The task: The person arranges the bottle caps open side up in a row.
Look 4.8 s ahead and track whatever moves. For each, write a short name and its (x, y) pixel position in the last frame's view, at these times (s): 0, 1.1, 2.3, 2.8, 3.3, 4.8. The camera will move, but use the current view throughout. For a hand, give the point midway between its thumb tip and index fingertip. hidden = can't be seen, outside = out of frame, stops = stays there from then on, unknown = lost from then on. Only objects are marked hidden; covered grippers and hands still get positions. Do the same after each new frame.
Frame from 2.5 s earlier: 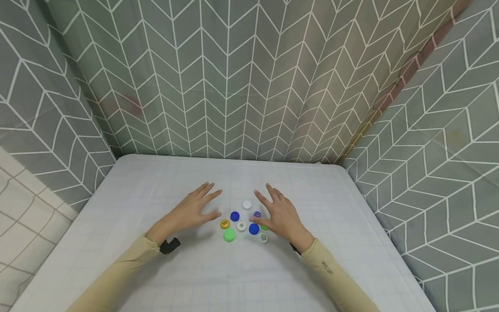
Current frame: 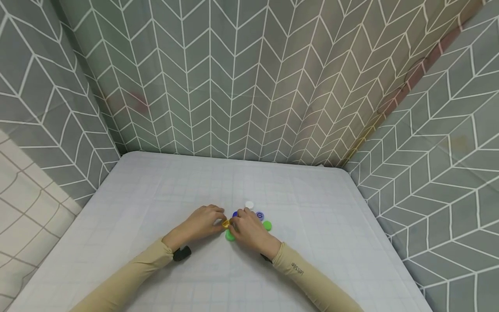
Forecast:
yellow bottle cap: (226, 224) (228, 215) (233, 212) (234, 213) (234, 212) (229, 215)
left hand: (223, 227) (225, 219) (230, 218) (231, 218) (232, 217) (227, 217)
right hand: (227, 226) (228, 221) (233, 219) (234, 219) (235, 217) (228, 223)

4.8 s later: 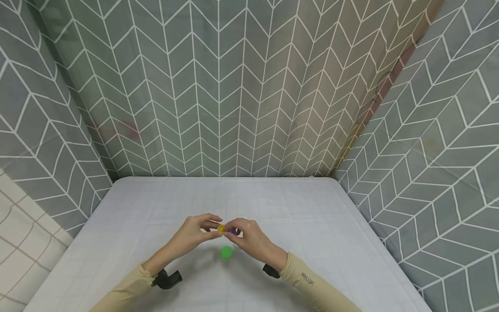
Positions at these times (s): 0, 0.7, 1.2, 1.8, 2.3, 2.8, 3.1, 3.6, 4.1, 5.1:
yellow bottle cap: (221, 228) (217, 236) (214, 251) (209, 271) (209, 279) stops
left hand: (220, 230) (215, 240) (211, 258) (203, 278) (202, 285) (203, 285) (204, 285) (207, 280) (217, 263) (221, 256)
right hand: (221, 236) (215, 239) (214, 256) (208, 277) (210, 284) (210, 285) (210, 286) (213, 279) (222, 262) (231, 253)

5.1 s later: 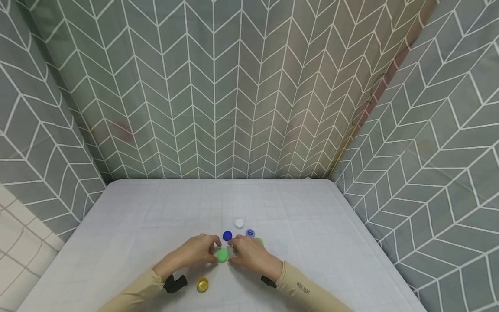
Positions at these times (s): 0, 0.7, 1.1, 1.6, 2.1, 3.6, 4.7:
light green bottle cap: (222, 255) (222, 255) (222, 255) (223, 248) (224, 241) (225, 236) (225, 236)
left hand: (216, 259) (218, 260) (218, 260) (220, 254) (221, 246) (223, 241) (223, 239)
right hand: (226, 256) (227, 256) (224, 257) (225, 252) (225, 245) (223, 241) (223, 239)

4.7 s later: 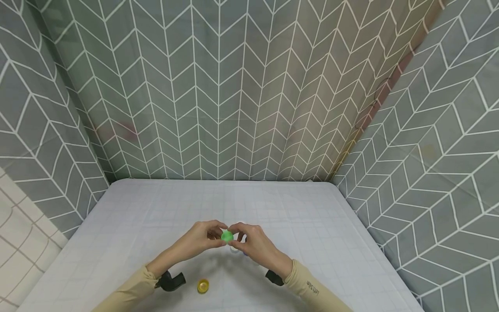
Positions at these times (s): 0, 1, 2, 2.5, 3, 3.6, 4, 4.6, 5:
light green bottle cap: (227, 237) (224, 253) (222, 279) (223, 281) stops
left hand: (225, 239) (221, 260) (220, 286) (221, 286) (221, 275) (228, 255) stops
right hand: (225, 240) (226, 259) (226, 286) (226, 287) (227, 271) (233, 249) (236, 245) (236, 251) (235, 253)

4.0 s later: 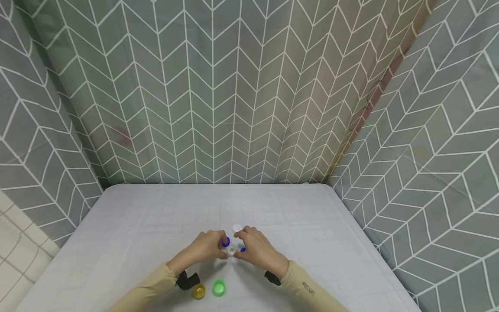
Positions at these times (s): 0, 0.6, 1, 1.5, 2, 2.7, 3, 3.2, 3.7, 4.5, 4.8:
white bottle cap with a printed mark: (232, 250) (232, 249) (231, 250) (230, 252) (231, 244) (232, 238) (231, 238) (232, 237) (232, 236) (233, 235) (231, 231)
left hand: (224, 255) (225, 256) (224, 257) (226, 258) (228, 251) (229, 244) (228, 243) (229, 242) (228, 241) (230, 239) (231, 235)
right hand: (233, 249) (233, 254) (231, 257) (230, 257) (233, 249) (232, 243) (231, 241) (231, 240) (232, 239) (232, 238) (231, 235)

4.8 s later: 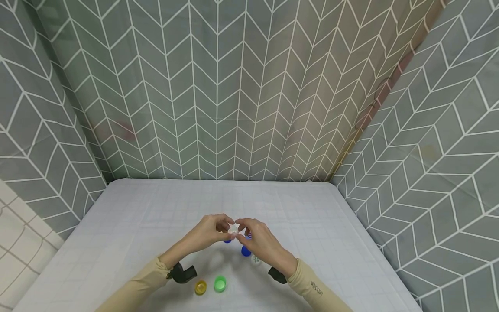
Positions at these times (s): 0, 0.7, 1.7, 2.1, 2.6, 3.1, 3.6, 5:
white bottle cap with a printed mark: (233, 229) (233, 233) (237, 258) (237, 271) (235, 281) (235, 281) stops
left hand: (233, 233) (232, 238) (233, 263) (232, 278) (234, 288) (236, 288) (234, 275) (224, 242)
right hand: (233, 232) (233, 237) (237, 265) (238, 280) (240, 290) (240, 288) (236, 272) (230, 239)

